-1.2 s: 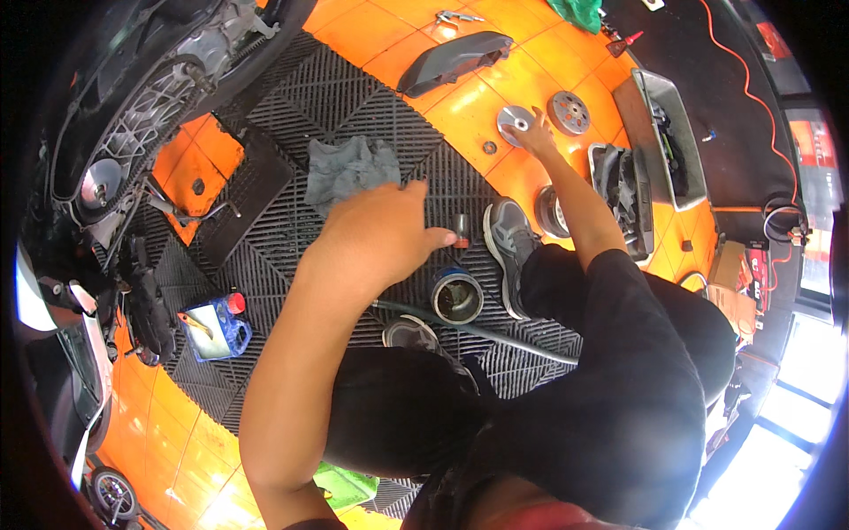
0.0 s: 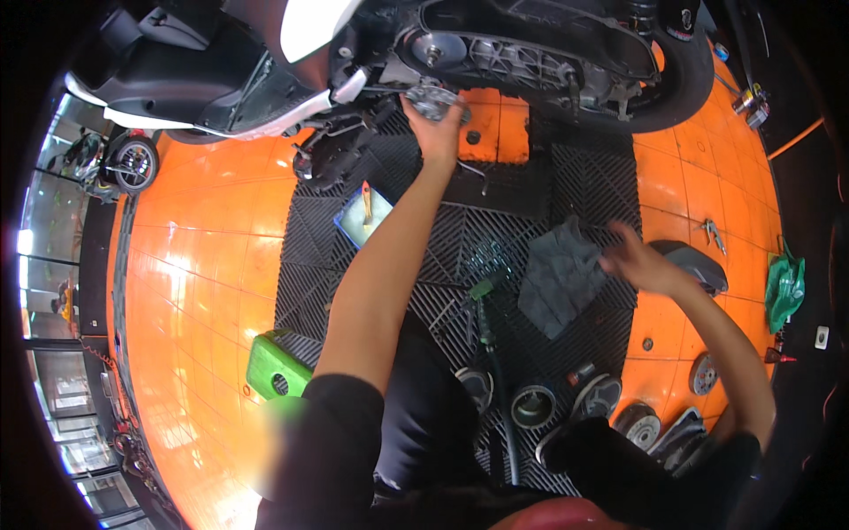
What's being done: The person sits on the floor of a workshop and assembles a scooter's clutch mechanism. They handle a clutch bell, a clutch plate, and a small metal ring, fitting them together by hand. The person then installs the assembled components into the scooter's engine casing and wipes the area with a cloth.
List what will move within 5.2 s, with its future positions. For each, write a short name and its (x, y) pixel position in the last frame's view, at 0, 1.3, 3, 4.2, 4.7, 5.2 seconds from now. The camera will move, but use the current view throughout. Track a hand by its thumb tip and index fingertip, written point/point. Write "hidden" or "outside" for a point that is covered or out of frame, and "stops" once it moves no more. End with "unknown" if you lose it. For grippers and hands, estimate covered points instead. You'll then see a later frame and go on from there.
silver finned pulley plate: (435, 103) (437, 61) (435, 50) stops
small metal ring: (647, 344) (647, 344) (647, 344) (601, 311) (592, 328) (549, 239)
left hand: (474, 105)/(416, 92) (474, 73)/(407, 42) (447, 45)/(369, 51) (592, 332)/(607, 323) (589, 337)/(596, 325) (464, 86)/(452, 90)
right hand: (608, 265)/(616, 230) (620, 433)/(621, 422) (645, 366)/(652, 357) (598, 333)/(617, 306) (598, 337)/(620, 316) (614, 358)/(622, 345)

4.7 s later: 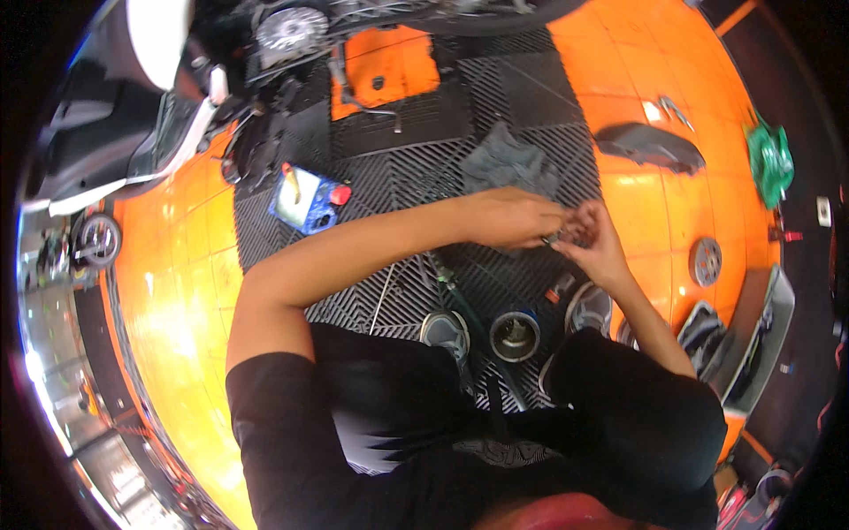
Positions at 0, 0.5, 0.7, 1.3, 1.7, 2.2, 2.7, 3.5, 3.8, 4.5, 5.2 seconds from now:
small metal ring: (553, 237) (467, 157) (421, 121) (286, 40) (287, 38) (293, 33) (287, 40) (286, 37) (288, 34) hidden hidden
left hand: (541, 246)/(545, 231) (334, 42)/(325, 51) (297, 27)/(290, 33) (300, 29)/(289, 38) (303, 29)/(290, 36) (294, 37)/(291, 40) (296, 35)/(288, 37) (297, 33)/(281, 33) (304, 32)/(280, 32) (311, 28)/(282, 40) (278, 70)/(239, 86)
right hand: (557, 244)/(575, 215) (589, 264)/(595, 248) (587, 286)/(594, 271) (584, 287)/(591, 271) (585, 288)/(591, 271) (587, 288)/(590, 272) (584, 288)/(589, 272) (584, 291)/(589, 274) (585, 291)/(589, 274) (584, 300)/(589, 282) (696, 346)/(693, 349)

